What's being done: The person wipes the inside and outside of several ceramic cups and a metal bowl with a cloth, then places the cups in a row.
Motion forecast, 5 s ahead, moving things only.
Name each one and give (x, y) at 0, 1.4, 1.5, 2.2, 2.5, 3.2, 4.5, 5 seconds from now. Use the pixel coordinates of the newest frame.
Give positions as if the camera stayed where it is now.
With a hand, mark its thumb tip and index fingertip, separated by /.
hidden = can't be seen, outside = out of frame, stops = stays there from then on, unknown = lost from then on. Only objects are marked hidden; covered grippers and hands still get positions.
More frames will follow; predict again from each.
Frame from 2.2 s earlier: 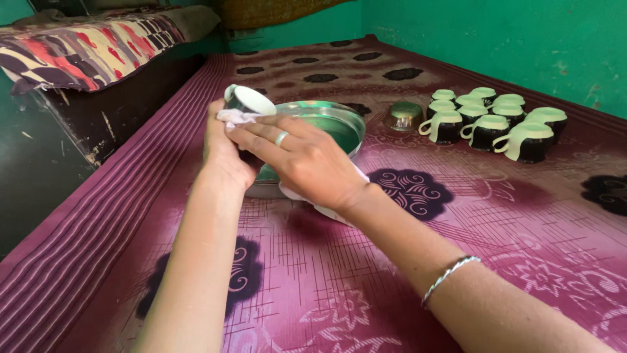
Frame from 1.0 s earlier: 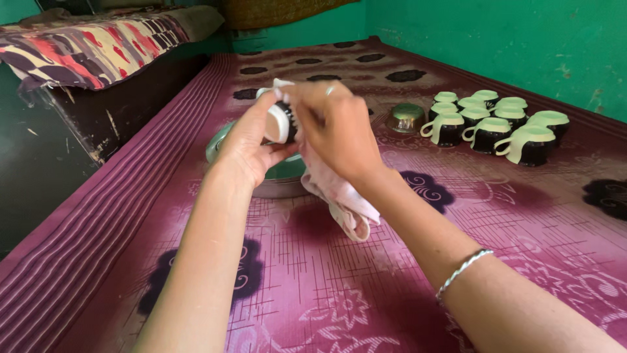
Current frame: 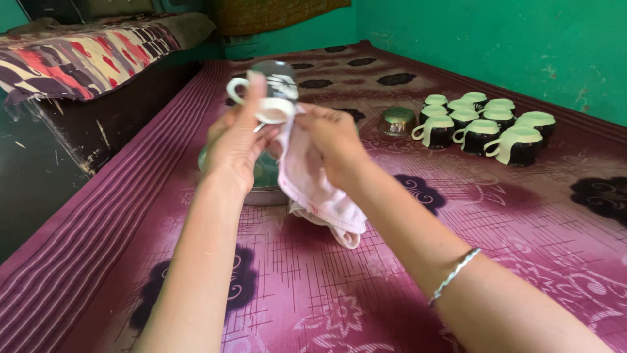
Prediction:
black and white ceramic cup: (271, 90) (259, 125) (267, 112) (277, 97) (273, 92) (274, 98) (260, 100) (242, 107)
pale pink patterned cloth: (315, 181) (336, 218) (333, 208) (334, 202) (320, 200) (327, 198) (329, 203) (317, 171)
left hand: (259, 83)/(265, 103) (244, 80)/(271, 84) (256, 77)/(276, 88) (275, 79)/(278, 95) (277, 81)/(274, 79) (270, 81)/(278, 96) (255, 78)/(265, 86) (205, 108)/(249, 110)
right hand: (296, 117)/(287, 110) (256, 104)/(249, 70) (271, 88)/(266, 61) (297, 72)/(294, 62) (288, 64)/(280, 40) (293, 89)/(290, 72) (284, 89)/(281, 73) (316, 100)/(311, 94)

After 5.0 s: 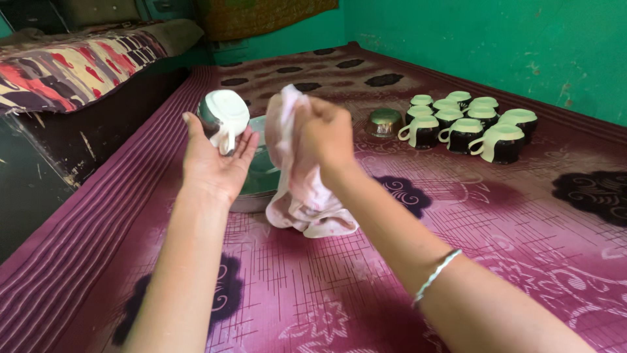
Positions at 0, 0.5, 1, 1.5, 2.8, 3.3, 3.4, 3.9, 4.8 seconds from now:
black and white ceramic cup: (223, 115) (225, 129) (223, 94) (265, 111) (230, 104) (233, 112) (213, 130) (259, 107) (246, 112)
pale pink patterned cloth: (301, 176) (289, 209) (285, 201) (310, 190) (304, 178) (297, 203) (322, 186) (303, 186) (295, 188)
left hand: (185, 117)/(232, 117) (201, 102)/(242, 98) (194, 83)/(244, 93) (266, 101)/(283, 116) (202, 91)/(233, 102) (210, 84)/(244, 92) (202, 81)/(226, 93) (256, 80)/(271, 93) (256, 84)/(257, 97)
right hand: (296, 105)/(292, 99) (237, 123)/(228, 84) (245, 114)/(236, 84) (277, 88)/(274, 83) (299, 105)/(287, 106) (263, 118)/(250, 93) (228, 133)/(211, 113) (287, 75)/(279, 80) (281, 95)/(269, 113)

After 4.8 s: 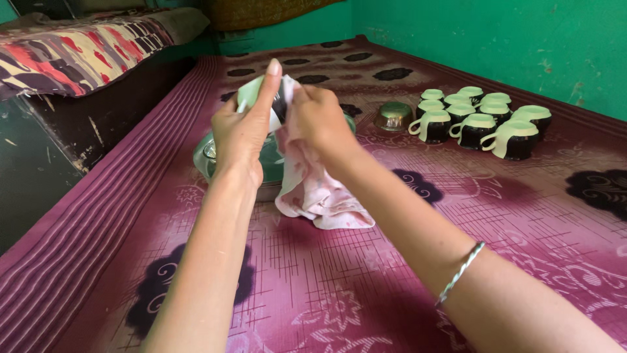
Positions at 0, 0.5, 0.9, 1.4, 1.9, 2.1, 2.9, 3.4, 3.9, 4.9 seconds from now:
black and white ceramic cup: (263, 100) (252, 97) (217, 97) (236, 119) (240, 114) (242, 112) (249, 103) (237, 107) (236, 113) (249, 110)
pale pink patterned cloth: (309, 178) (306, 187) (290, 196) (291, 159) (295, 179) (291, 173) (302, 179) (291, 182) (283, 184) (276, 191)
left hand: (276, 71)/(273, 85) (244, 59)/(258, 80) (208, 61)/(236, 93) (206, 92)/(256, 89) (256, 114)/(271, 121) (253, 107)/(268, 112) (217, 80)/(261, 90) (219, 79)/(248, 100) (204, 85)/(246, 99) (241, 84)/(250, 117)
right hand: (298, 84)/(284, 103) (277, 84)/(276, 91) (251, 107)/(238, 70) (272, 79)/(267, 71) (254, 126)/(239, 113) (251, 105)/(244, 89) (271, 96)/(265, 83) (273, 142)/(248, 115) (264, 125)/(260, 107) (262, 140)/(259, 130)

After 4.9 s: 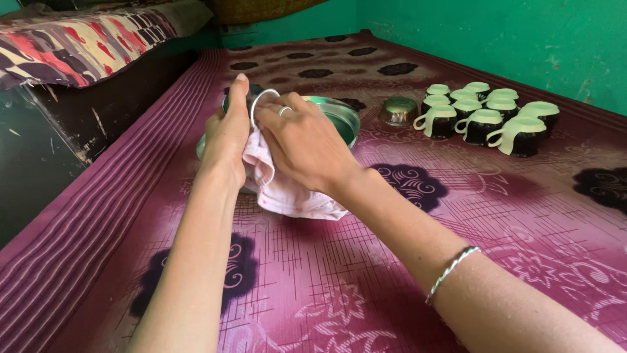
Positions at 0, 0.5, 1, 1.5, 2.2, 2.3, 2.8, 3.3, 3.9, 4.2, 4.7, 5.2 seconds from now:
black and white ceramic cup: (252, 102) (238, 100) (247, 94) (260, 100) (254, 104) (251, 103) (259, 116) (239, 112) (256, 96) (255, 103) (268, 123) (264, 109)
pale pink patterned cloth: (278, 184) (287, 159) (285, 188) (291, 199) (293, 178) (293, 184) (292, 206) (293, 174) (297, 175) (303, 172) (300, 181) (299, 174)
left hand: (243, 75)/(253, 109) (214, 80)/(261, 95) (215, 81)/(260, 95) (247, 72)/(269, 86) (241, 85)/(250, 92) (238, 85)/(248, 93) (241, 87)/(252, 111) (214, 101)/(249, 115) (225, 66)/(257, 94) (220, 72)/(244, 88) (245, 99)/(273, 121) (242, 75)/(273, 107)
right hand: (264, 132)/(262, 122) (268, 98)/(258, 97) (242, 114)/(248, 103) (237, 133)/(269, 121) (257, 116)/(270, 127) (250, 113)/(263, 121) (239, 156)/(260, 133) (254, 129)/(255, 104) (287, 96)/(280, 75) (276, 114)/(278, 115) (284, 111)/(265, 93) (284, 100)/(283, 76)

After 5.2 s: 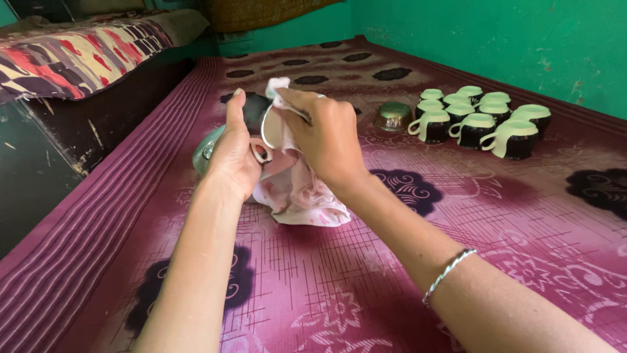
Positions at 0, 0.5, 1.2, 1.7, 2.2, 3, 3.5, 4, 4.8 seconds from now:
black and white ceramic cup: (262, 118) (252, 110) (223, 125) (220, 122) (215, 117) (223, 129) (223, 128) (252, 108) (242, 119)
pale pink patterned cloth: (296, 181) (293, 175) (299, 177) (293, 191) (290, 190) (289, 193) (281, 195) (298, 164) (292, 196)
left hand: (239, 85)/(270, 116) (209, 80)/(262, 97) (162, 105)/(234, 98) (162, 101)/(227, 102) (152, 89)/(210, 98) (169, 92)/(224, 115) (173, 104)/(240, 114) (248, 93)/(267, 98) (262, 106)/(222, 114)
right hand: (281, 109)/(279, 86) (272, 112)/(275, 140) (266, 108)/(280, 126) (247, 141)/(267, 136) (242, 155)/(255, 143) (243, 152)/(244, 159) (255, 173)/(250, 153) (273, 101)/(278, 106) (283, 139)/(276, 124)

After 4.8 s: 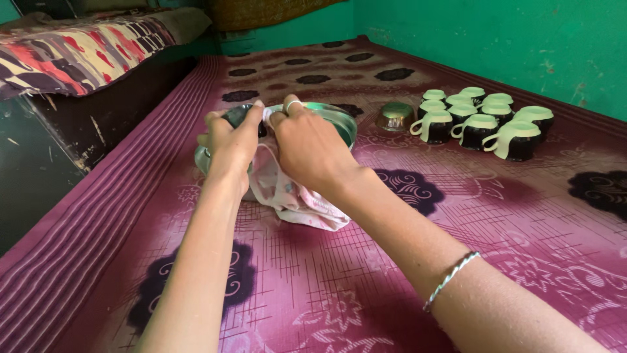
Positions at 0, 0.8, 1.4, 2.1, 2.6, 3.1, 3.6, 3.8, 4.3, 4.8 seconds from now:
black and white ceramic cup: (242, 118) (252, 120) (245, 119) (234, 118) (279, 113) (248, 95) (270, 105) (270, 103) (270, 99) (282, 111)
pale pink patterned cloth: (292, 194) (296, 186) (296, 202) (334, 183) (308, 176) (301, 204) (300, 171) (296, 195) (300, 175) (315, 169)
left hand: (263, 105)/(222, 112) (233, 91)/(262, 96) (237, 91)/(273, 106) (224, 89)/(256, 87) (293, 93)/(295, 94) (259, 72)/(274, 78) (250, 91)/(277, 102) (241, 87)/(251, 99) (262, 86)/(287, 96) (252, 97)/(273, 106)
right hand: (283, 137)/(276, 122) (269, 120)/(271, 113) (263, 113)/(267, 102) (252, 128)/(252, 84) (306, 96)/(296, 111) (276, 103)/(278, 63) (300, 89)/(284, 102) (278, 115)/(275, 94) (297, 92)/(294, 74) (333, 98)/(325, 95)

